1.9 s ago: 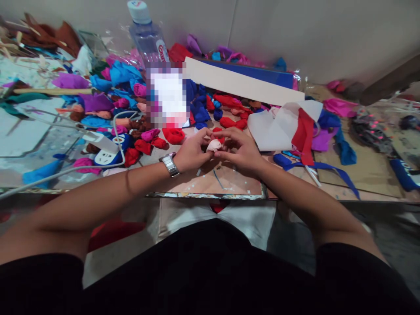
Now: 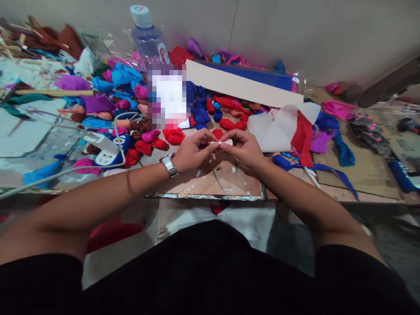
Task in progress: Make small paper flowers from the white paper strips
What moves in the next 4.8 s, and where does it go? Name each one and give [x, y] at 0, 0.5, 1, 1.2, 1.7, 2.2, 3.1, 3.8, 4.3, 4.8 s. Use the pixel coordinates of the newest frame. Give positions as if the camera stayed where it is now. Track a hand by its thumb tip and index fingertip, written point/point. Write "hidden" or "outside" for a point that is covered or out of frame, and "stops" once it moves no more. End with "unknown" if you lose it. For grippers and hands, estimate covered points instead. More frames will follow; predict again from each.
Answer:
right hand: [220, 147]/[222, 142] [221, 146]/[223, 142] [219, 148]/[223, 146] [220, 148]/[223, 144] [220, 147]/[223, 140] [218, 150]/[222, 129] [221, 147]/[219, 137] [221, 146]/[222, 141] [219, 153]/[222, 132] [220, 151]/[224, 144]

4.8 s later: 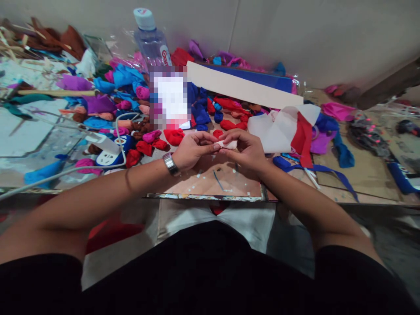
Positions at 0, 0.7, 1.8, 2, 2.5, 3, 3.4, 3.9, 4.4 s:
small white paper flower bud: [228, 144] [230, 143] [231, 130] [214, 121] [126, 134] [125, 139] [127, 142] stops
left hand: [221, 148]/[217, 143] [221, 145]/[215, 142] [224, 152]/[220, 147] [225, 171]/[225, 169] [225, 179]/[217, 180] [226, 184]/[222, 180] [226, 184]/[222, 182] [225, 179]/[224, 178] [227, 174]/[222, 176]
right hand: [221, 152]/[224, 145] [222, 148]/[226, 142] [222, 140]/[226, 125] [207, 132]/[207, 115] [128, 134]/[116, 129] [130, 140]/[113, 128] [136, 143]/[117, 128] [181, 140]/[180, 137] [275, 141]/[284, 128]

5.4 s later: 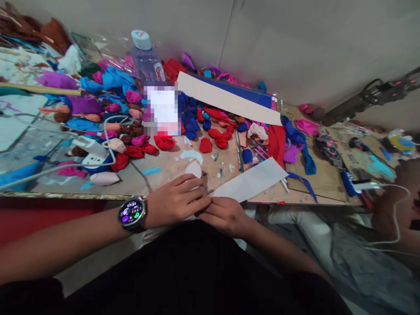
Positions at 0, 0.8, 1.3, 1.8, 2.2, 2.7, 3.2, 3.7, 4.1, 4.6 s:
long white paper strip: [249, 182] [179, 177] [143, 177] [150, 180] [155, 181] [161, 180] [165, 181] [172, 183] stops
left hand: [201, 200]/[210, 199] [127, 191]/[135, 189] [138, 194]/[153, 184] [202, 207]/[205, 187] [207, 205]/[208, 185] [220, 202]/[219, 188] [223, 203]/[222, 183] [223, 202]/[224, 181] stops
right hand: [204, 217]/[196, 216] [240, 185]/[235, 183] [215, 194]/[210, 193] [230, 179]/[228, 173] [224, 181]/[225, 177] [225, 180]/[228, 170] [227, 181]/[229, 173] [231, 183]/[224, 177] [230, 186]/[221, 180] [234, 185]/[228, 174]

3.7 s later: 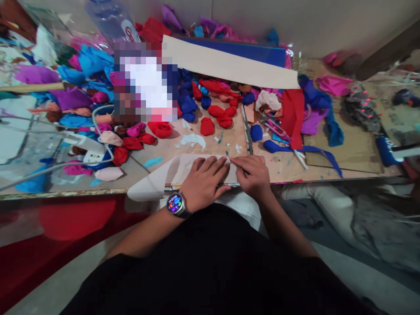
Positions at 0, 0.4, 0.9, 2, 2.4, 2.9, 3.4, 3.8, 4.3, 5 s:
right hand: [238, 166]/[229, 161] [238, 169]/[227, 163] [241, 168]/[234, 157] [238, 154]/[231, 144] [239, 151]/[233, 142] [233, 160]/[231, 157] [233, 159]/[232, 153] [235, 157]/[233, 157] [233, 159]/[231, 158] [232, 162]/[231, 161]

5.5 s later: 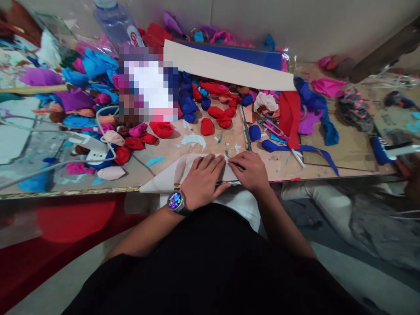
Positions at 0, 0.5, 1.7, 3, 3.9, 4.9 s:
right hand: [230, 162]/[227, 162] [229, 163]/[226, 162] [235, 167]/[226, 164] [244, 168]/[236, 163] [233, 160]/[231, 164] [230, 164]/[232, 164]

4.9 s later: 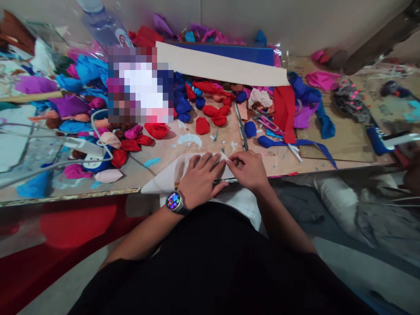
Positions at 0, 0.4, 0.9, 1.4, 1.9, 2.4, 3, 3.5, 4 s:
right hand: [227, 161]/[229, 162] [228, 162]/[225, 162] [229, 164]/[224, 162] [228, 164]/[225, 162] [228, 165]/[224, 163] [227, 165]/[223, 163] [231, 175]/[221, 167] [241, 180]/[232, 177] [236, 176]/[226, 172]

